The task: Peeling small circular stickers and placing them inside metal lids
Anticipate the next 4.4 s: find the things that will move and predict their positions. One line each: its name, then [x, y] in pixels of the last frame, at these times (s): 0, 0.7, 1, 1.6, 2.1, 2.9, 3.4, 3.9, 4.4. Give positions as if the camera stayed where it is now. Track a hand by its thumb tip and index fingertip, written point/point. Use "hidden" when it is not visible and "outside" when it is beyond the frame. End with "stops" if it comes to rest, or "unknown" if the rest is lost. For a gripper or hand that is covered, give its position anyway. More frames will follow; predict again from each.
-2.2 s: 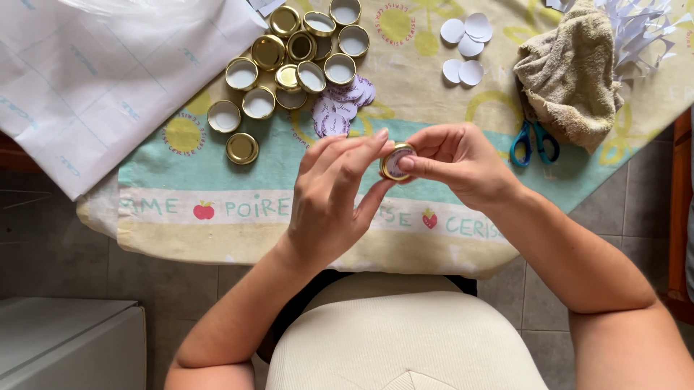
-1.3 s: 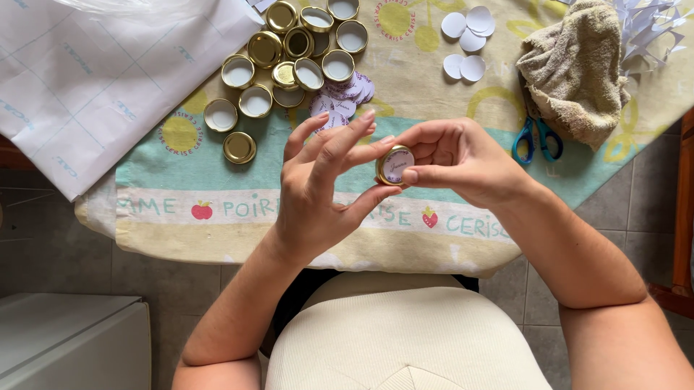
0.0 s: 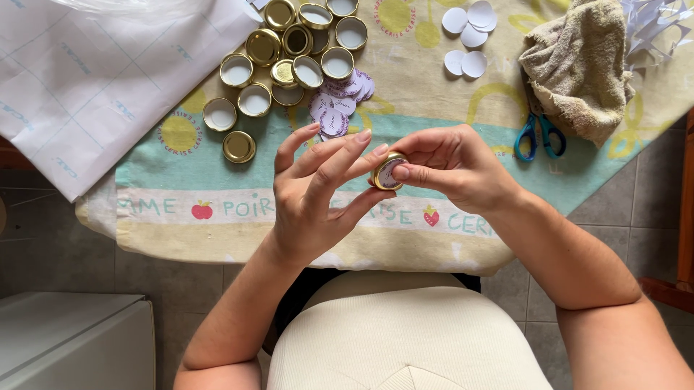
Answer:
right hand: [399, 174]/[380, 159] [404, 163]/[379, 171] [401, 165]/[383, 171] [385, 187]/[382, 172] [406, 169]/[375, 166] [387, 182]/[378, 172] [394, 167]/[376, 164] [400, 149]/[381, 171] [403, 147]/[381, 168]

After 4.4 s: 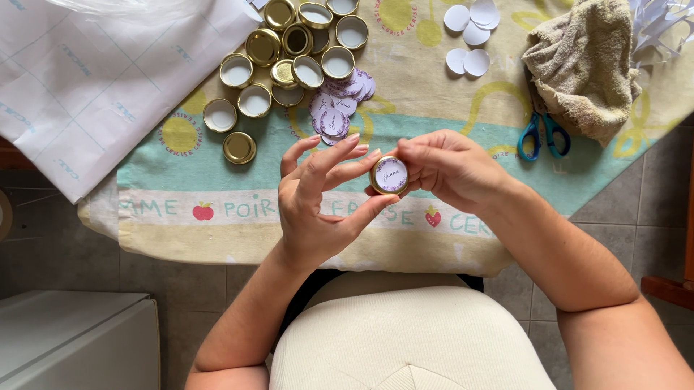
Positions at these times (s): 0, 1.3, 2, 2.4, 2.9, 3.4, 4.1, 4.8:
gold lid with purple name sticker: [389, 175] [395, 180] [367, 166] outside outside stops
plain gold lid: hidden hidden hidden hidden hidden [278, 127] [480, 84] [490, 83]
beige terry cloth: [581, 67] [581, 67] [581, 67] [581, 67] [581, 67] [581, 67] [581, 67] [600, 44]
left hand: [398, 195]/[354, 146] [398, 191]/[369, 154] [373, 174]/[359, 132] outside [258, 115]/[253, 68] [290, 137]/[288, 112] [502, 47]/[535, 59] [497, 33]/[539, 56]
right hand: [403, 148]/[381, 169] [378, 192]/[379, 182] [397, 158]/[374, 149] [407, 173]/[385, 152] [393, 180]/[379, 177] [389, 170]/[380, 165] [550, 117]/[547, 120] [599, 69]/[604, 91]

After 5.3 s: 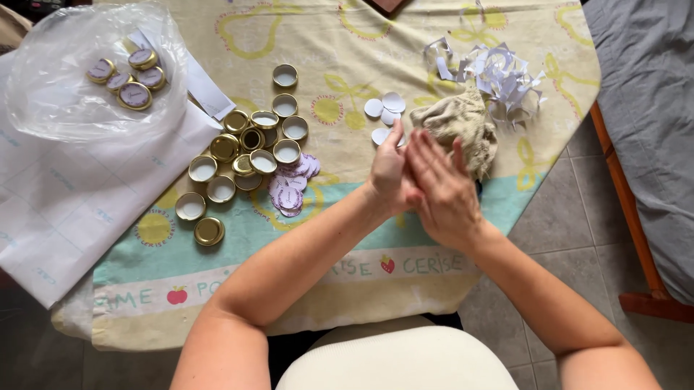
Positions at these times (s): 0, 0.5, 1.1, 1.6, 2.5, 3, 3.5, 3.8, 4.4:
plain gold lid: hidden hidden [431, 165] [404, 189] [341, 244] [340, 246] [377, 231] [502, 196] [495, 185]
beige terry cloth: [458, 128] [460, 133] [456, 129] [455, 143] [455, 143] [455, 143] [455, 143] [455, 143] [472, 141]
left hand: [399, 117]/[443, 135] [400, 121]/[454, 138] [409, 125]/[450, 154] [427, 150]/[430, 159] [307, 162]/[311, 165] [282, 151]/[295, 169] [333, 179]/[332, 183] [441, 198]/[459, 191] [449, 152]/[449, 150]
right hand: [408, 199]/[408, 148] [416, 209]/[415, 157] [434, 205]/[442, 155] [455, 166]/[470, 157] [343, 223]/[356, 229] [337, 265]/[339, 230] [387, 244]/[386, 221] [492, 201]/[503, 195] [493, 189]/[499, 185]

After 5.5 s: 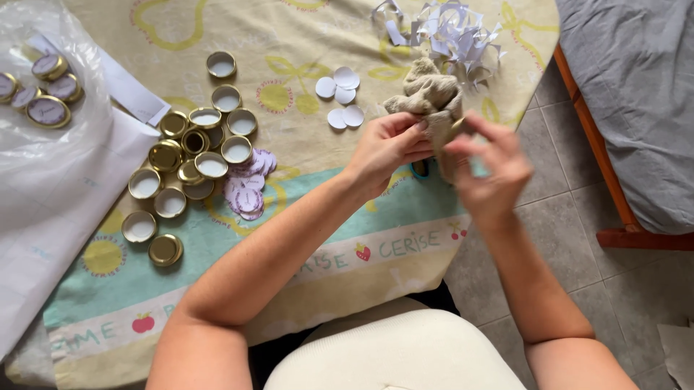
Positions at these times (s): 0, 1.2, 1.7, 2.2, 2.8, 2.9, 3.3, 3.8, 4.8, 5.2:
beige terry cloth: [432, 106] [407, 122] stops
round purple and white sticker: hidden hidden hidden hidden hidden hidden hidden [244, 177] [269, 190] [255, 190]
left hand: [429, 126]/[436, 124] [227, 166]/[234, 163] [215, 160]/[219, 156] [181, 150]/[187, 146] [185, 150]/[190, 148] [185, 151]/[190, 148] [215, 198]/[222, 183] [194, 166]/[196, 165] [247, 197]/[237, 184] [248, 200]/[237, 177]
right hand: [449, 141]/[451, 146] [315, 247]/[305, 206] [342, 117]/[351, 116] [241, 186]/[234, 175] [223, 224]/[220, 194] [222, 224]/[224, 197] [232, 212]/[234, 185] [244, 194]/[243, 169] [274, 177]/[274, 169] [274, 184]/[274, 180]

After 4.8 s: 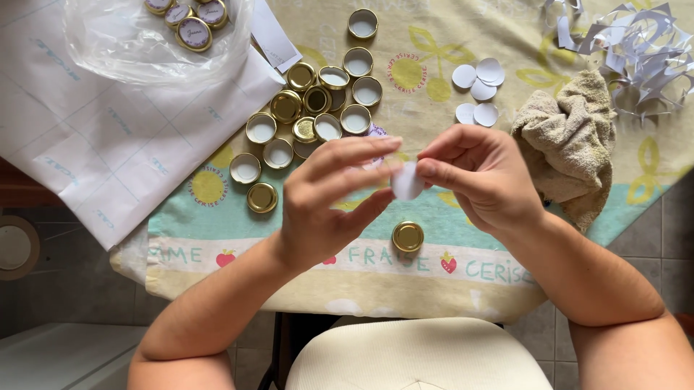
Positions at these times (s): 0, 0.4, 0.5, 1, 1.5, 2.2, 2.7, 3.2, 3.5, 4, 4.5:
round purple and white sticker: [407, 181] [395, 178] [397, 173] [400, 191] [409, 217] [408, 220] stops
left hand: [399, 187]/[402, 173] [393, 189]/[388, 161] [391, 184]/[381, 157] [397, 218]/[403, 176] [410, 244]/[410, 206] [411, 247]/[413, 206] [412, 248]/[414, 207] [412, 248]/[412, 209] stops
right hand: [417, 170]/[419, 161] [411, 175]/[411, 171] [415, 169]/[413, 167] [396, 218]/[403, 206] [431, 227]/[422, 214] [433, 225]/[422, 214] [434, 227]/[422, 215] [433, 227]/[424, 214] [433, 231]/[424, 218] stops

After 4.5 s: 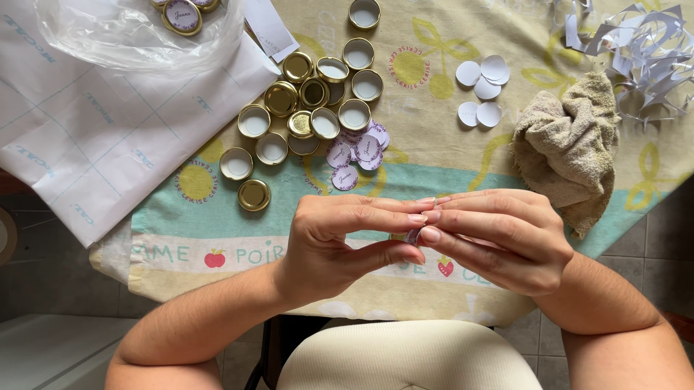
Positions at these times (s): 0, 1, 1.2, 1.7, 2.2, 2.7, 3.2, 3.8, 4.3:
round purple and white sticker: [413, 234] [424, 205] [416, 216] [435, 190] [432, 207] [435, 213] stops
left hand: [418, 265]/[419, 223] [405, 228]/[422, 207] [416, 235]/[430, 205] [429, 202]/[438, 183] [419, 227]/[430, 206] [422, 235]/[430, 214] stops
right hand: [439, 246]/[427, 231] [429, 218]/[428, 210] [426, 212]/[439, 203] [445, 194]/[460, 192] [437, 219]/[444, 210] [449, 229]/[443, 217] stops

